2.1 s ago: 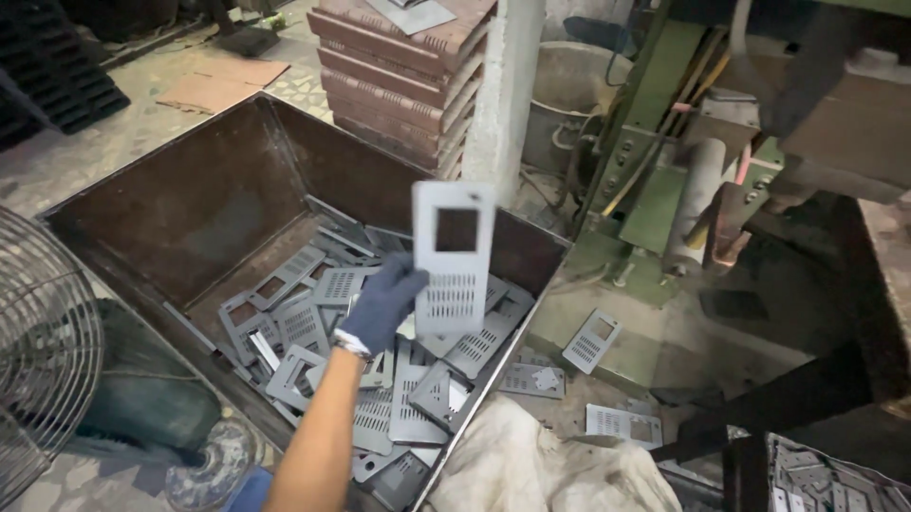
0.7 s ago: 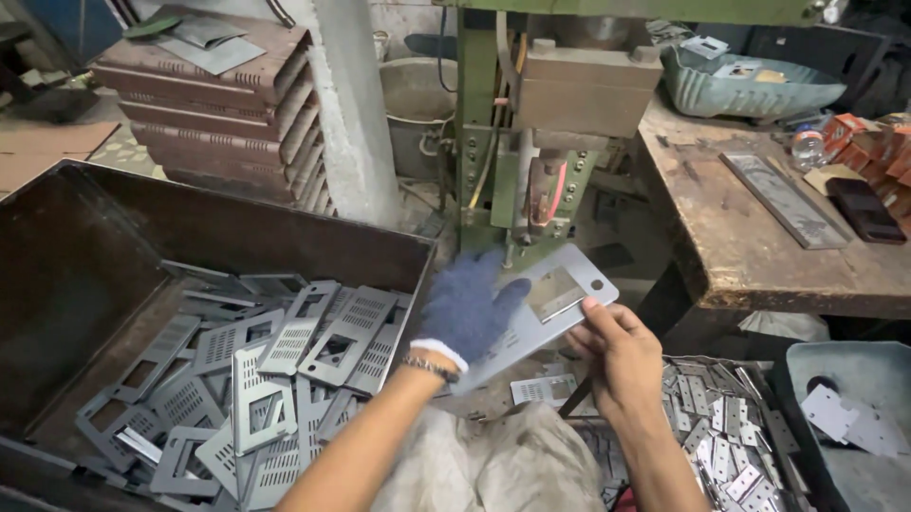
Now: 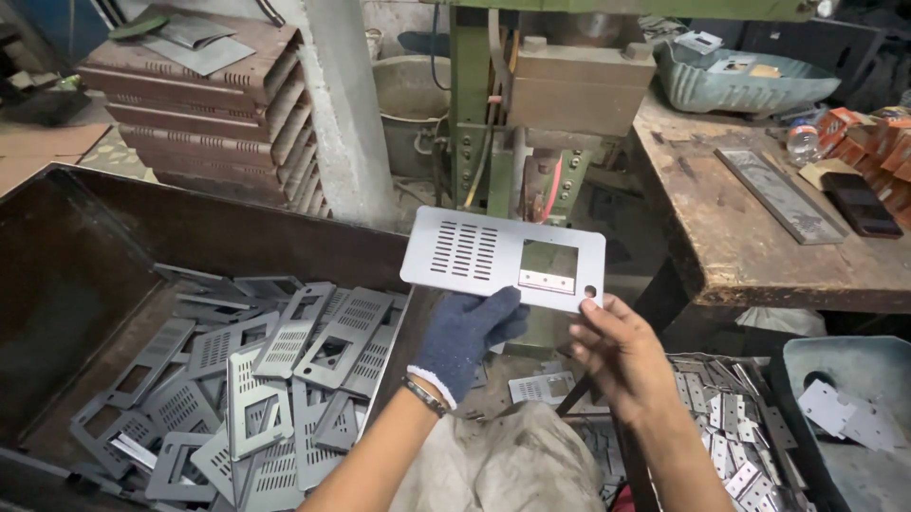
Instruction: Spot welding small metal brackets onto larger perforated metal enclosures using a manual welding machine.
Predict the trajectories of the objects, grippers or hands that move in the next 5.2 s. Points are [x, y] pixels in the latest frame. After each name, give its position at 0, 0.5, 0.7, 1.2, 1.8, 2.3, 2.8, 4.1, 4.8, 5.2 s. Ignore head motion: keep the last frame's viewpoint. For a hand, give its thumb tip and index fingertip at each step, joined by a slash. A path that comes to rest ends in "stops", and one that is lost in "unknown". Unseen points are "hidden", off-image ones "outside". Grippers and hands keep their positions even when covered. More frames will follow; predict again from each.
gray vented metal panel with square window: [503, 259] [513, 246] [510, 245] [506, 248] [504, 232] [494, 166] [492, 167] [506, 172] [505, 172] [499, 176]
small metal hinge with holes: [547, 282] [557, 268] [554, 266] [551, 269] [549, 252] [535, 181] [531, 181] [545, 185] stops
left hand: [508, 294]/[516, 291] [505, 276]/[510, 269] [502, 276]/[510, 270] [500, 279]/[505, 273] [497, 258]/[501, 250] [489, 180]/[484, 177] [485, 179]/[483, 177] [498, 180]/[499, 178] stops
right hand: [591, 305]/[587, 302] [608, 293]/[601, 290] [604, 291]/[599, 288] [601, 290]/[595, 285] [602, 276]/[593, 271] [582, 197]/[581, 198] [577, 194]/[573, 195] [588, 198]/[587, 199] stops

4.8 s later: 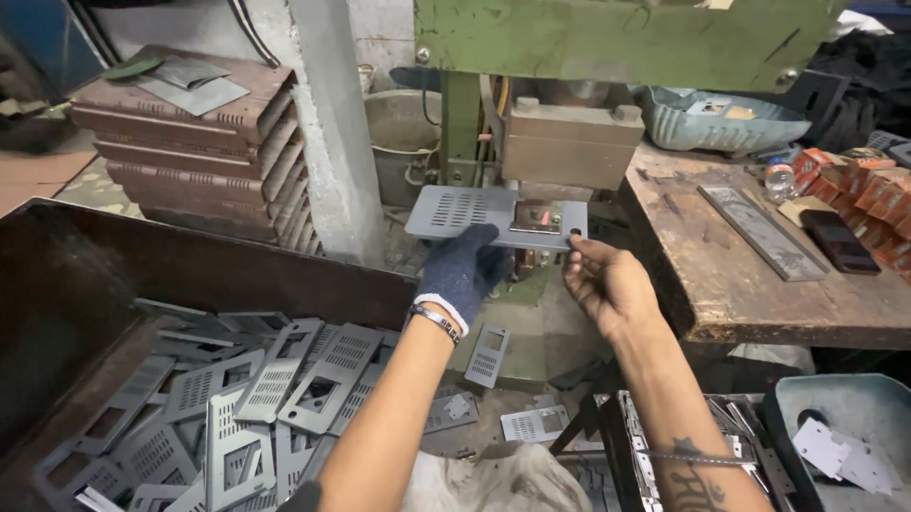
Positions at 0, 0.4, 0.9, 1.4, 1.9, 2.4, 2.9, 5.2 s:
gray vented metal panel with square window: [498, 219] [492, 222] [499, 217] [507, 221] [504, 222] [488, 216] [479, 219] [537, 415]
small metal hinge with holes: [535, 232] [535, 231] [535, 229] [550, 233] [552, 234] [521, 228] [513, 231] [511, 437]
small square metal plate: [820, 447] [820, 447] [820, 447] [820, 447] [820, 447] [820, 447] [820, 447] [798, 366]
left hand: [488, 229]/[485, 228] [485, 230]/[490, 231] [461, 225]/[455, 221] [474, 227]/[467, 222] [471, 225]/[470, 220] [448, 224]/[449, 224] [440, 221]/[442, 217] [498, 447]/[507, 410]
right hand: [579, 242]/[576, 242] [580, 242]/[574, 242] [578, 241]/[577, 243] [591, 242]/[588, 244] [593, 246]/[591, 251] [573, 237]/[568, 241] [565, 240]/[562, 244] [804, 385]/[806, 385]

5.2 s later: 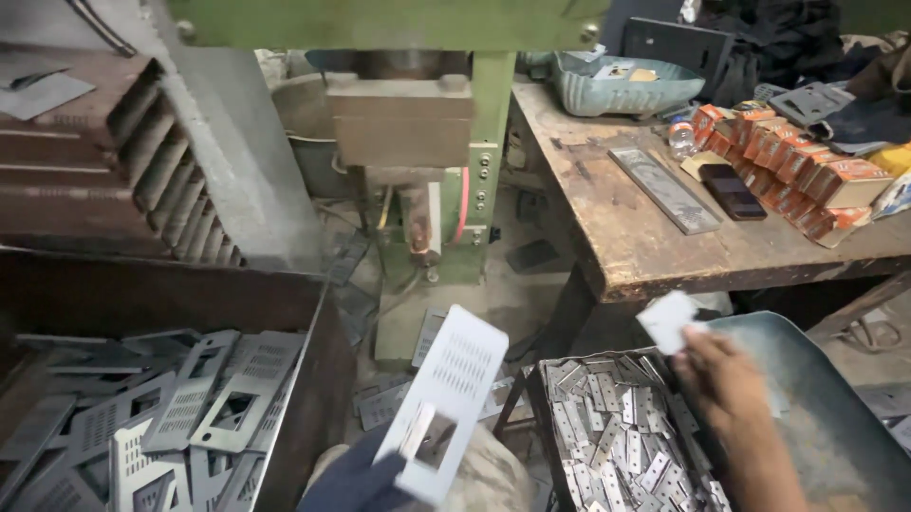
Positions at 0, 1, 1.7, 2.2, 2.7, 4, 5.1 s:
gray vented metal panel with square window: [443, 402] [418, 324] [419, 327] [421, 327] [423, 327] [467, 364] [439, 227]
small metal hinge with holes: [417, 430] [393, 348] [389, 351] [388, 347] [390, 346] [440, 368] hidden
small square metal plate: [669, 321] [400, 359] [389, 363] [391, 359] [392, 360] [448, 389] [413, 246]
left hand: [401, 442]/[415, 402] [381, 374]/[394, 345] [378, 374]/[391, 345] [378, 373]/[391, 348] [378, 372]/[391, 349] [427, 388]/[423, 379] [404, 252]/[405, 242]
right hand: [691, 335]/[694, 335] [434, 351]/[444, 335] [437, 341]/[458, 323] [442, 334]/[447, 327] [441, 336]/[449, 328] [491, 370]/[496, 375] [467, 212]/[466, 211]

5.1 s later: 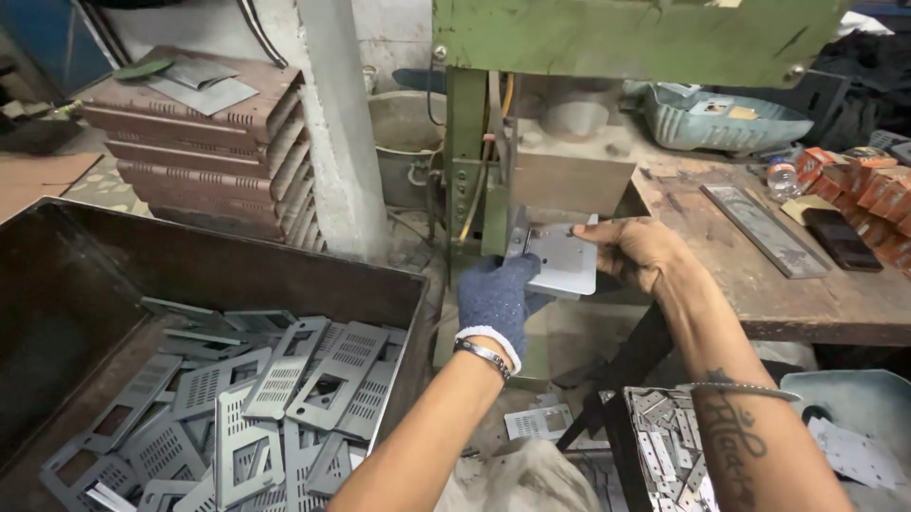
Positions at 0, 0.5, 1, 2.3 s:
right hand: [581, 228]/[579, 227] [585, 227]/[590, 232] [587, 216]/[586, 218] [595, 205]/[597, 209]

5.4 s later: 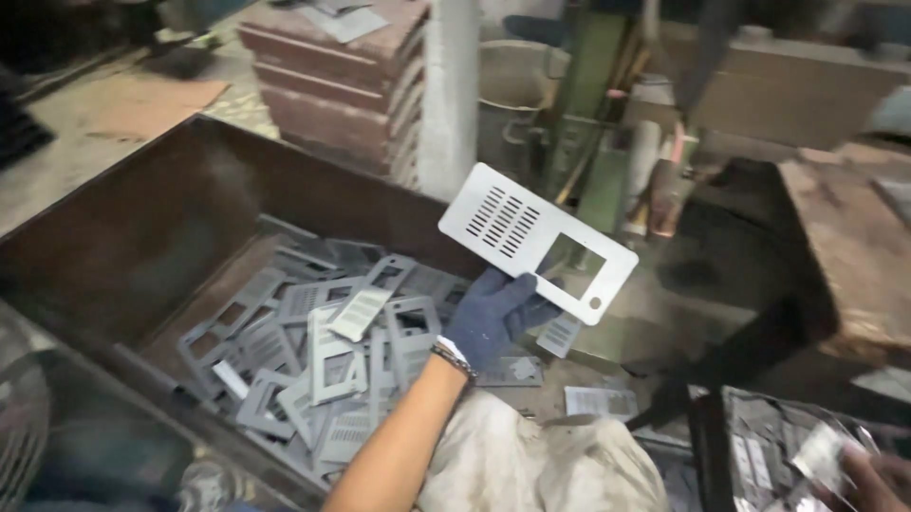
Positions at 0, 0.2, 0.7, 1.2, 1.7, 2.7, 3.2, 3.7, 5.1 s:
gray vented metal panel with square window: [538, 242] [598, 272] [618, 302] [596, 294] [596, 295] [603, 288] [640, 229] [684, 175] [676, 179]
small metal hinge with holes: [821, 455] [737, 370] [630, 346] [621, 328] [622, 329] [630, 323] [663, 261] [700, 203] [695, 202]
left hand: [529, 278]/[540, 252] [587, 312]/[596, 286] [602, 344]/[612, 324] [585, 329]/[590, 314] [575, 319]/[584, 310] [579, 314]/[593, 308] [609, 248]/[616, 230] [650, 190]/[653, 185] [652, 190]/[656, 189]
right hand: [873, 456]/[868, 443] [756, 383]/[753, 365] [638, 359]/[641, 353] [652, 366]/[649, 358] [649, 367]/[645, 364] [659, 365]/[654, 361] [698, 306]/[695, 304] [744, 236]/[747, 242] [738, 233]/[736, 231]

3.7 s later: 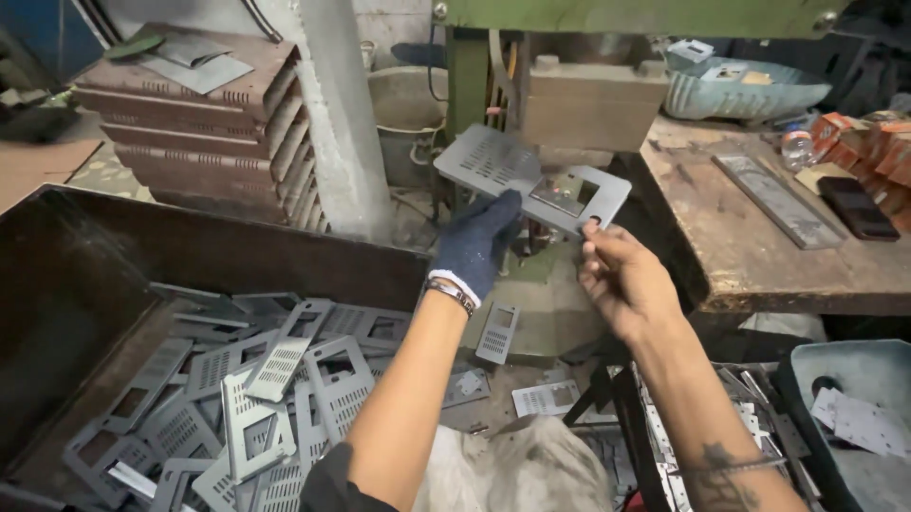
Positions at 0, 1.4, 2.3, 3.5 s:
left hand: [508, 201]/[511, 194] [512, 199]/[518, 197] [502, 183]/[507, 181] [482, 177]/[486, 185]
right hand: [593, 228]/[597, 232] [590, 225]/[590, 223] [598, 236]/[601, 241] [572, 228]/[574, 235]

